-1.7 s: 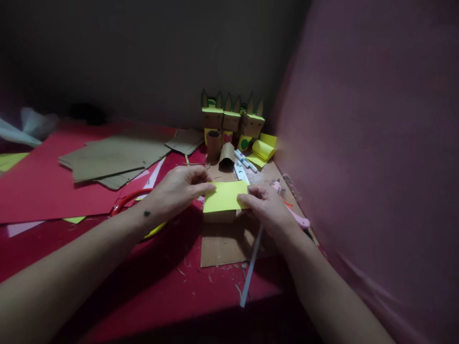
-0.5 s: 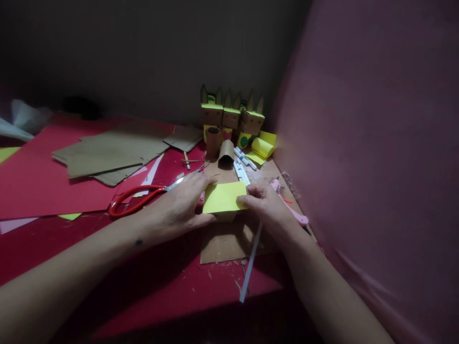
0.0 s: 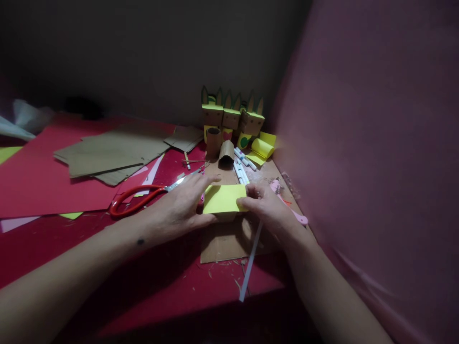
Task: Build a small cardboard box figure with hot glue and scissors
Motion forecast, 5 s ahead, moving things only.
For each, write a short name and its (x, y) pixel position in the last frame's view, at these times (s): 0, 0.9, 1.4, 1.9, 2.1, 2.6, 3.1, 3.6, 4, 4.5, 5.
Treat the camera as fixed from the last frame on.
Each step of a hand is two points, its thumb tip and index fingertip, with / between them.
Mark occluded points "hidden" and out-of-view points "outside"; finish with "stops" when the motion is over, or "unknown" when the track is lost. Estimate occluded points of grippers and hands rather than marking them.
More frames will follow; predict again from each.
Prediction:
yellow paper rectangle: (224, 199) (220, 200) (227, 206) (227, 207) (227, 207) (227, 206) (212, 210) (223, 206) (226, 211) (224, 207) (222, 206)
small cardboard box: (225, 218) (216, 218) (225, 224) (225, 224) (225, 224) (224, 223) (213, 225) (223, 225) stops
left hand: (217, 214)/(220, 183) (215, 221)/(218, 201) (216, 228)/(219, 204) (214, 224)/(221, 202) (214, 223)/(220, 204) (216, 225)/(220, 204) (207, 225)/(221, 204) (216, 191)/(218, 174) (230, 239)/(230, 191) (221, 233)/(223, 191) (217, 228)/(222, 191)
right hand: (238, 204)/(239, 198) (215, 220)/(212, 187) (217, 193)/(216, 195) (213, 193)/(215, 191) (212, 193)/(215, 191) (214, 190)/(217, 187) (196, 236)/(205, 191) (216, 238)/(233, 172) (217, 233)/(224, 189) (224, 230)/(223, 188) (218, 244)/(221, 192)

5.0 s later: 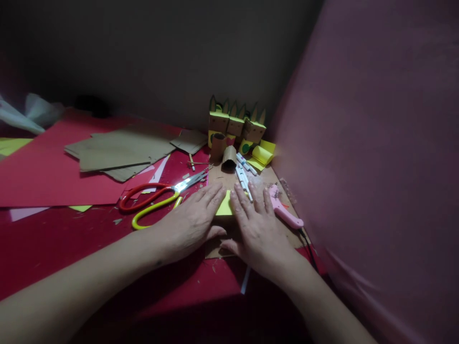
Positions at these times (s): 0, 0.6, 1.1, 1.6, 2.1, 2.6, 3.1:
yellow paper rectangle: (225, 205) (229, 202) (224, 191) (224, 160) (221, 167) (225, 173) (224, 168)
small cardboard box: (226, 222) (231, 215) (223, 207) (221, 174) (217, 183) (220, 187) (225, 184)
left hand: (220, 227)/(225, 192) (222, 223)/(228, 191) (228, 210)/(217, 173) (215, 189)/(199, 145) (208, 191)/(214, 166) (212, 196)/(221, 174) (224, 202)/(211, 166)
right hand: (220, 242)/(225, 193) (230, 231)/(235, 190) (226, 219)/(241, 177) (224, 181)/(230, 165) (220, 183)/(227, 163) (210, 194)/(226, 160) (231, 181)/(231, 168)

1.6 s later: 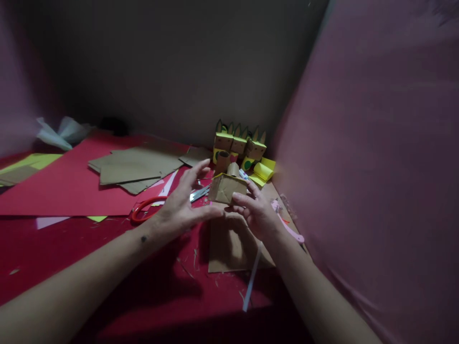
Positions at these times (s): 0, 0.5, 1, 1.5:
yellow paper rectangle: (229, 177) (227, 183) (230, 189) (230, 184)
small cardboard box: (227, 190) (224, 198) (226, 201) (231, 199)
left hand: (221, 203)/(208, 163) (214, 205)/(221, 183) (217, 210)/(227, 190) (229, 215)/(218, 182)
right hand: (230, 196)/(234, 181) (226, 198)/(232, 179) (217, 207)/(231, 177) (236, 196)/(235, 185)

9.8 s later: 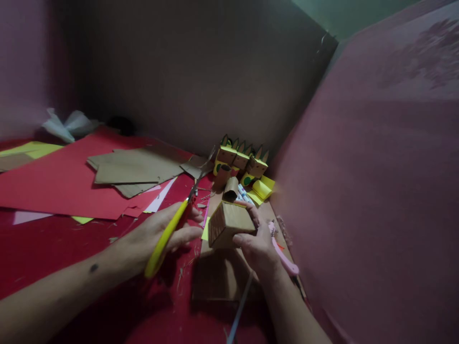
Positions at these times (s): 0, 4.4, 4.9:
right hand: (230, 239)/(238, 204) (235, 245)/(235, 212) (240, 243)/(241, 206)

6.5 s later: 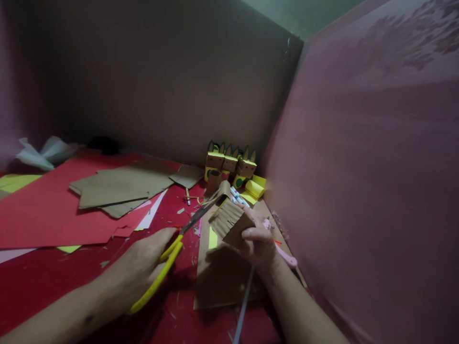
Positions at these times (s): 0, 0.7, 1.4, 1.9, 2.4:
small cardboard box: (231, 224) (229, 226) (229, 225) (231, 224) (213, 233)
red and yellow scissors: hidden (185, 243) hidden hidden (178, 215)
right hand: (241, 237)/(235, 208) (240, 245)/(234, 207) (240, 243)/(236, 208) (242, 239)/(237, 207) (216, 249)/(214, 223)

